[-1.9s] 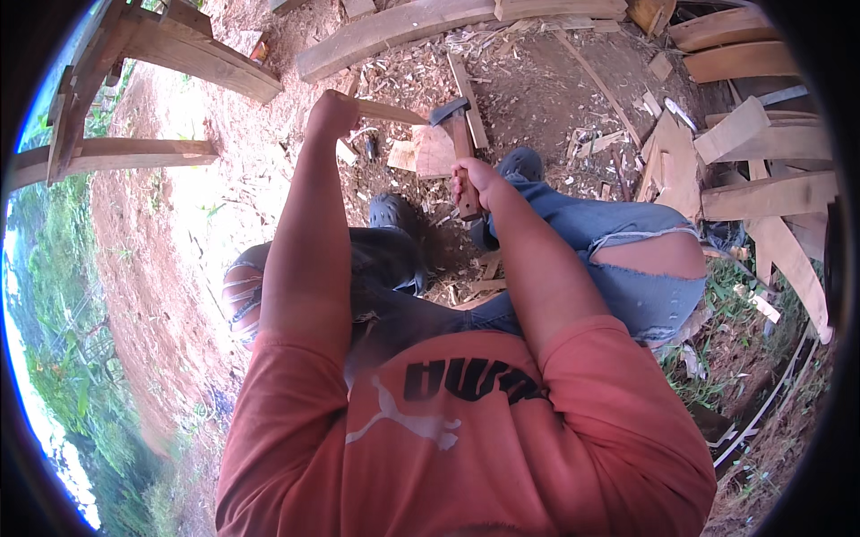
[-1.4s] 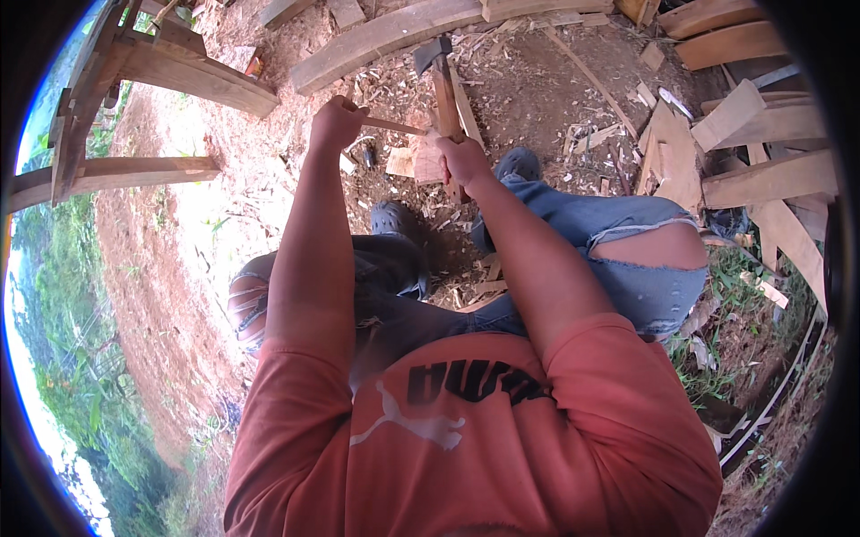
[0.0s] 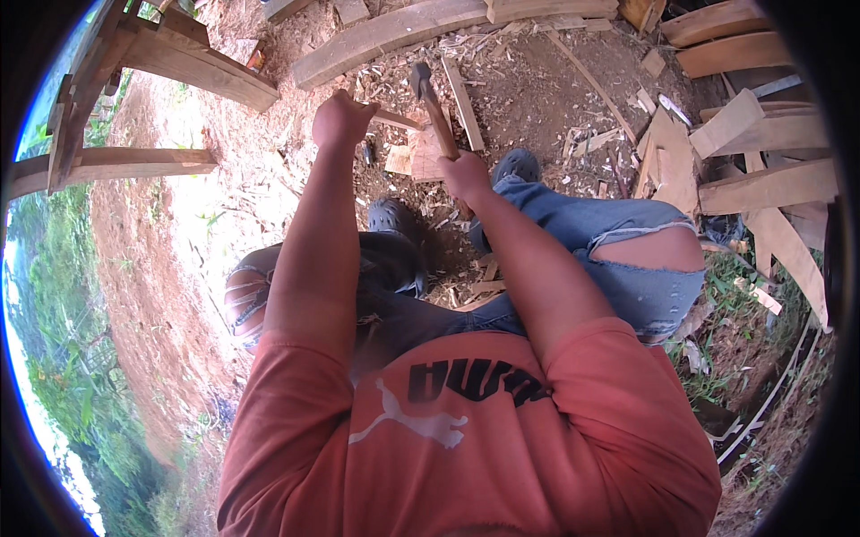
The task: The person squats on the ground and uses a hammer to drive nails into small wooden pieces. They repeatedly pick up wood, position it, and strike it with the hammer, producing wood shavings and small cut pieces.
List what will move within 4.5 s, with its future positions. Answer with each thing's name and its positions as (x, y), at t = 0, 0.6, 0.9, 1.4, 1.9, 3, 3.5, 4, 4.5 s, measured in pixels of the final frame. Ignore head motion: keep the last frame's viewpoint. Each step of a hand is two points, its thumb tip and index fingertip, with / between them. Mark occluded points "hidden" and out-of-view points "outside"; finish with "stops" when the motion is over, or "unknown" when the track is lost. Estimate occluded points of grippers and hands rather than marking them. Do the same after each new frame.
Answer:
hatchet with wooden handle: (441, 129) (440, 152) (440, 128) (434, 120) (445, 128) (442, 112) (450, 152) (449, 153) (439, 117)
left hand: (376, 110)/(349, 113) (375, 113)/(348, 116) (370, 116)/(345, 119) (372, 115)/(347, 120) (368, 118)/(344, 127) (372, 118)/(347, 121) (370, 119)/(349, 120) stops
right hand: (439, 161)/(445, 170) (444, 178)/(450, 190) (438, 160)/(441, 171) (434, 157)/(439, 165) (442, 162)/(444, 170) (440, 151)/(445, 156) (452, 180)/(457, 195) (450, 180)/(458, 193) (441, 153)/(445, 161)

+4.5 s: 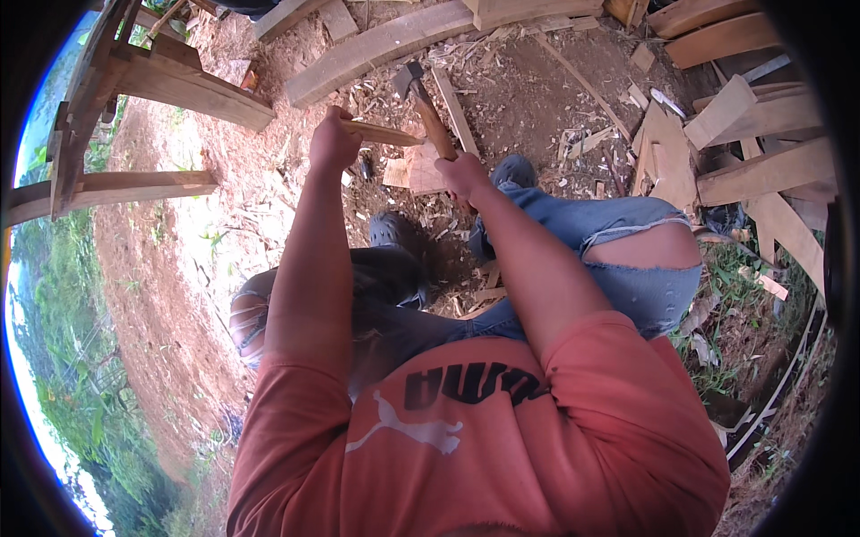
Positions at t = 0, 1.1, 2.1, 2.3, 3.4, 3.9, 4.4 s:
hatchet with wooden handle: (434, 128) (440, 133) (442, 117) (440, 160) (440, 158) (443, 161) (456, 166)
right hand: (438, 163)/(443, 171) (443, 166)/(446, 177) (438, 156)/(442, 171) (444, 187)/(454, 202) (452, 188)/(463, 189) (453, 187)/(463, 193) (452, 187)/(455, 195)

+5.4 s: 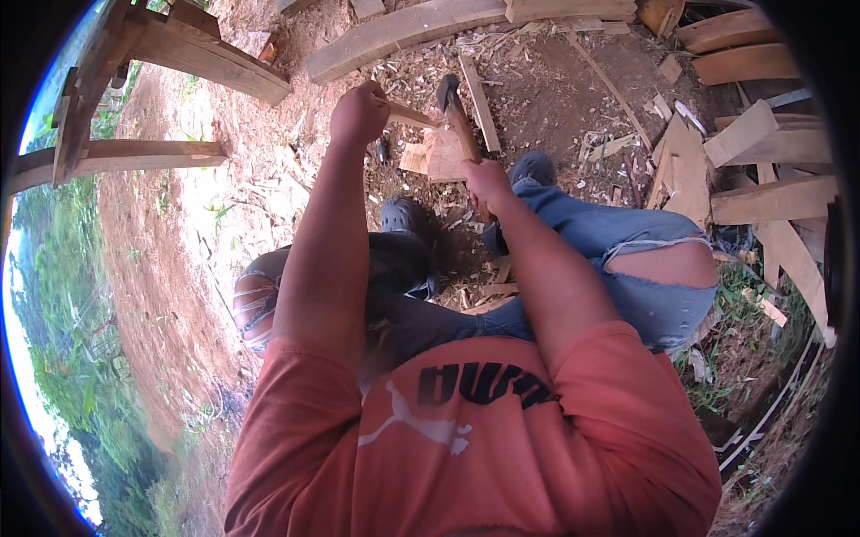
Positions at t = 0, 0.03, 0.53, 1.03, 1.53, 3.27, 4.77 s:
hatchet with wooden handle: (465, 137) (465, 130) (455, 133) (459, 134) (455, 137) (464, 150) (523, 215)
narrow tapered wooden slat: (404, 114) (404, 114) (398, 118) (401, 117) (400, 118) (185, 162) (362, 13)
left hand: (386, 106)/(380, 100) (386, 106)/(380, 100) (381, 112)/(375, 104) (385, 110)/(377, 102) (382, 110)/(374, 104) (126, 167)/(145, 149) (238, 68)/(245, 59)
right hand: (460, 162)/(465, 179) (460, 158)/(464, 175) (454, 158)/(459, 175) (457, 160)/(462, 177) (455, 162)/(462, 179) (465, 173)/(465, 178) outside

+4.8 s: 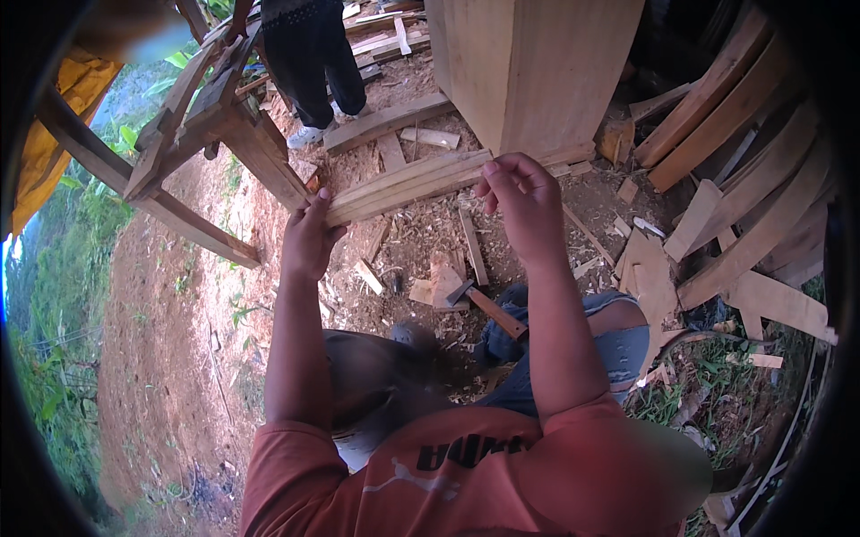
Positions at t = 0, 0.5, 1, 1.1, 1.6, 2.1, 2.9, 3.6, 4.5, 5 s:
hatchet with wooden handle: (492, 310) (492, 310) (492, 310) (492, 310) (492, 310) (479, 303) (466, 278) (460, 273) stops
narrow tapered wooden slat: (406, 185) (375, 175) (399, 191) (394, 191) (397, 210) (412, 254) (419, 262) (414, 271) stops
left hand: (326, 197)/(325, 191) (305, 205)/(300, 191) (313, 202)/(315, 201) (313, 206)/(320, 196) (357, 213)/(348, 202) (396, 253)/(389, 242) (411, 255)/(397, 245) (400, 264)/(386, 263) stops
right hand: (488, 162)/(483, 177) (519, 180)/(525, 156) (474, 187)/(476, 171) (477, 184)/(478, 176) (476, 208)/(470, 218) (475, 307)/(478, 296) (462, 289)/(470, 289) (454, 285)/(464, 285) stops

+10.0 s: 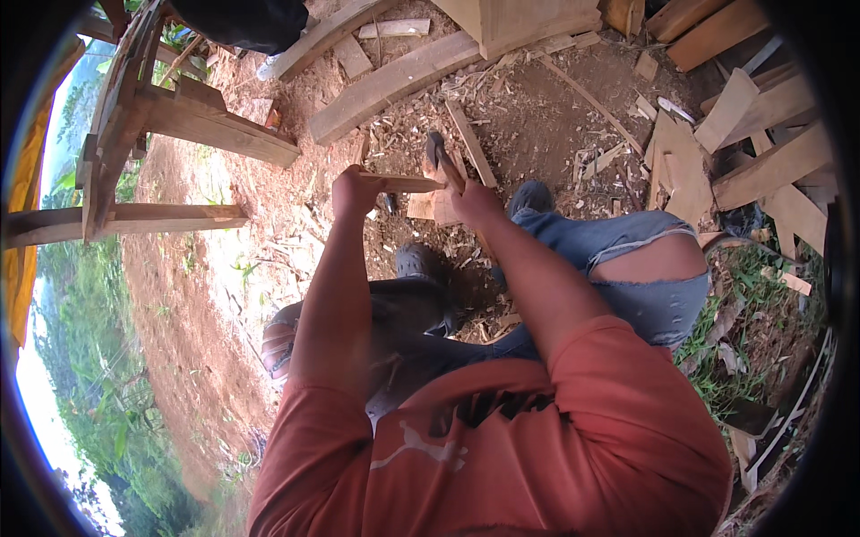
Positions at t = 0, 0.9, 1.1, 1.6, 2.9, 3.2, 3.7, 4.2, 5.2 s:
hatchet with wooden handle: (457, 184) (454, 194) (459, 176) (456, 179) (456, 183) (453, 177) (460, 197) (457, 201) (486, 205)
narrow tapered wooden slat: (402, 184) (398, 186) (399, 185) (400, 187) (404, 185) (401, 185) (403, 187) (399, 187) (392, 120)
left hand: (386, 184)/(364, 179) (383, 186)/(363, 182) (383, 184)/(364, 182) (384, 185)/(364, 185) (386, 185)/(365, 181) (384, 187)/(365, 183) (385, 184)/(365, 182) (382, 185)/(364, 184) (306, 142)/(312, 146)
right hand: (454, 198)/(464, 195) (456, 202)/(467, 196) (457, 188)/(468, 184) (454, 194)/(465, 189) (456, 200)/(467, 195) (455, 196)/(465, 189) (465, 210)/(475, 205) (462, 219)/(473, 211) (472, 231)/(475, 215)

